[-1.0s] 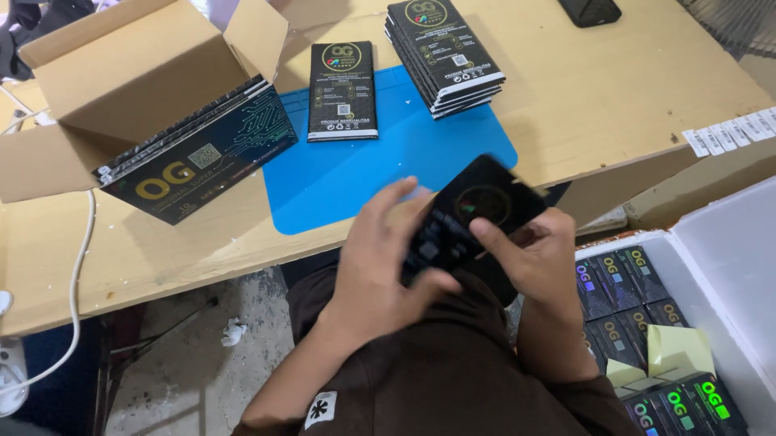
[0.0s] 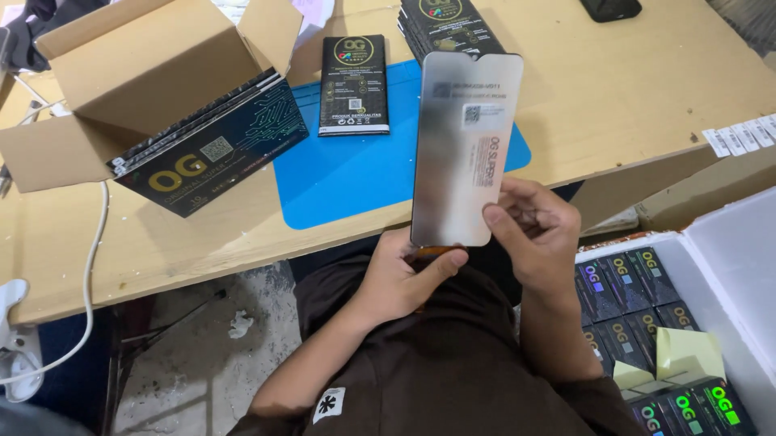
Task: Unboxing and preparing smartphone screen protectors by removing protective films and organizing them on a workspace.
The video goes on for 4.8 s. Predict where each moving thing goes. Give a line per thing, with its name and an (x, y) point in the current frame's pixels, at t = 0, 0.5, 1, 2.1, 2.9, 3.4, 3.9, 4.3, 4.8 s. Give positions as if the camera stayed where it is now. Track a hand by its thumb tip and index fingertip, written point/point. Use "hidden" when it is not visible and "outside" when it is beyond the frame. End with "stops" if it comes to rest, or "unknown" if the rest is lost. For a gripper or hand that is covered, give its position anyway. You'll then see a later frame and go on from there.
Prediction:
phone display panel with orange flex cable: (464, 150) (454, 152) (491, 135) (467, 142) (390, 160) (397, 154) (442, 176) (455, 193) (458, 200)
small white QR code sticker: (717, 143) (717, 143) (717, 143) (717, 143) (717, 143) (720, 124) (611, 178) (497, 235) (482, 208)
left hand: (463, 259)/(463, 241) (435, 240)/(467, 259) (451, 248)/(467, 257) (475, 366)/(471, 309) (391, 197)/(385, 151) (396, 187)/(391, 149) (422, 202)/(435, 166) (433, 213)/(454, 196) (434, 224)/(448, 219)
right hand: (490, 208)/(494, 183) (490, 196)/(484, 174) (516, 194)/(522, 170) (495, 190)/(496, 169) (633, 147)/(643, 128) (718, 125)/(737, 119) (749, 204)/(748, 228) (481, 270)/(507, 248) (470, 214)/(490, 181)

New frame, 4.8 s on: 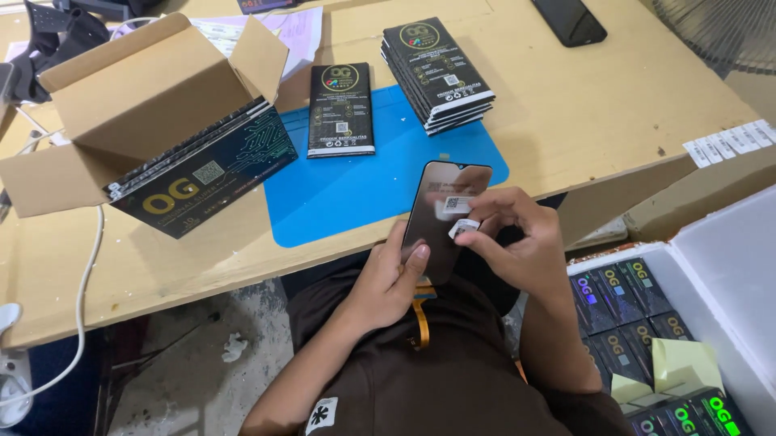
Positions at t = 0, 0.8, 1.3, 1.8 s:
phone display panel with orange flex cable: (443, 222) (440, 219) (455, 232) (520, 206)
small white QR code sticker: (464, 229) (445, 220) (462, 237) (531, 209)
left hand: (420, 245)/(434, 239) (416, 249)/(430, 220) (429, 265)/(445, 244) (396, 168)/(369, 117)
right hand: (454, 235)/(472, 202) (459, 212)/(493, 164) (433, 243)/(466, 185) (537, 216)/(571, 168)

